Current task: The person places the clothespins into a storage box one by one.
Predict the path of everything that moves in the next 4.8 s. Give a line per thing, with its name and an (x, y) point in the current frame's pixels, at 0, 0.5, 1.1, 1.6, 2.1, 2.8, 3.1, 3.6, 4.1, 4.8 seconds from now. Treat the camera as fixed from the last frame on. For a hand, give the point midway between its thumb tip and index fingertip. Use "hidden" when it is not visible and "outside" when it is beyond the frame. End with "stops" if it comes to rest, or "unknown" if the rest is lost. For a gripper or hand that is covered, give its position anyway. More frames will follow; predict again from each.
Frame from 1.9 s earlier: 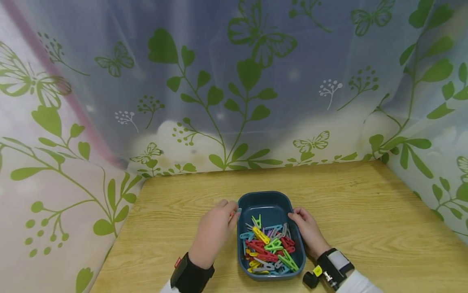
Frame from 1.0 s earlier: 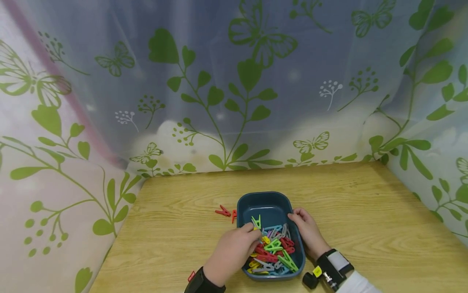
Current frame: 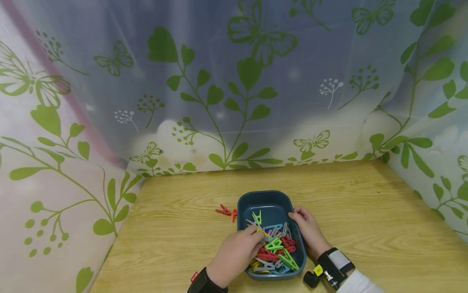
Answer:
orange-red clothespin: (235, 215) (235, 215) (235, 215) (235, 215) (234, 214) (232, 214) (229, 208) (233, 199) (252, 211) (260, 226)
left hand: (262, 239) (248, 223) (231, 214) (232, 216) (232, 217) (226, 216) (223, 210) (227, 204) (244, 214) (252, 227)

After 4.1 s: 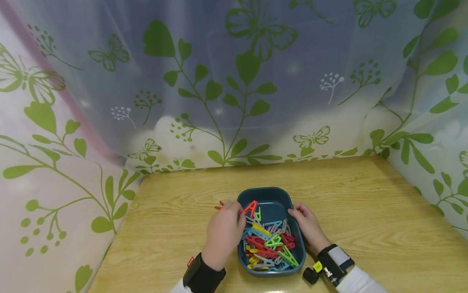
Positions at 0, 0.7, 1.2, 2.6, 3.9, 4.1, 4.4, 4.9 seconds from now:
orange-red clothespin: (251, 208) (260, 223) (259, 227) (268, 229) stops
dark red clothespin: (220, 206) (220, 206) (220, 206) (223, 207) (221, 210) (221, 205) (226, 198) (242, 204)
left hand: (243, 212) (251, 224) (251, 228) (219, 203) (216, 211) (218, 208) (223, 203) (239, 211)

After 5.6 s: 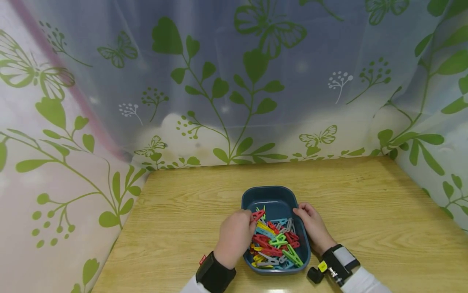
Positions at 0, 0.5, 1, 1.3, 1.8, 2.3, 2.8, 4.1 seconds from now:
left hand: (254, 221) (252, 223) (251, 215) (240, 201) (240, 201) (243, 206) stops

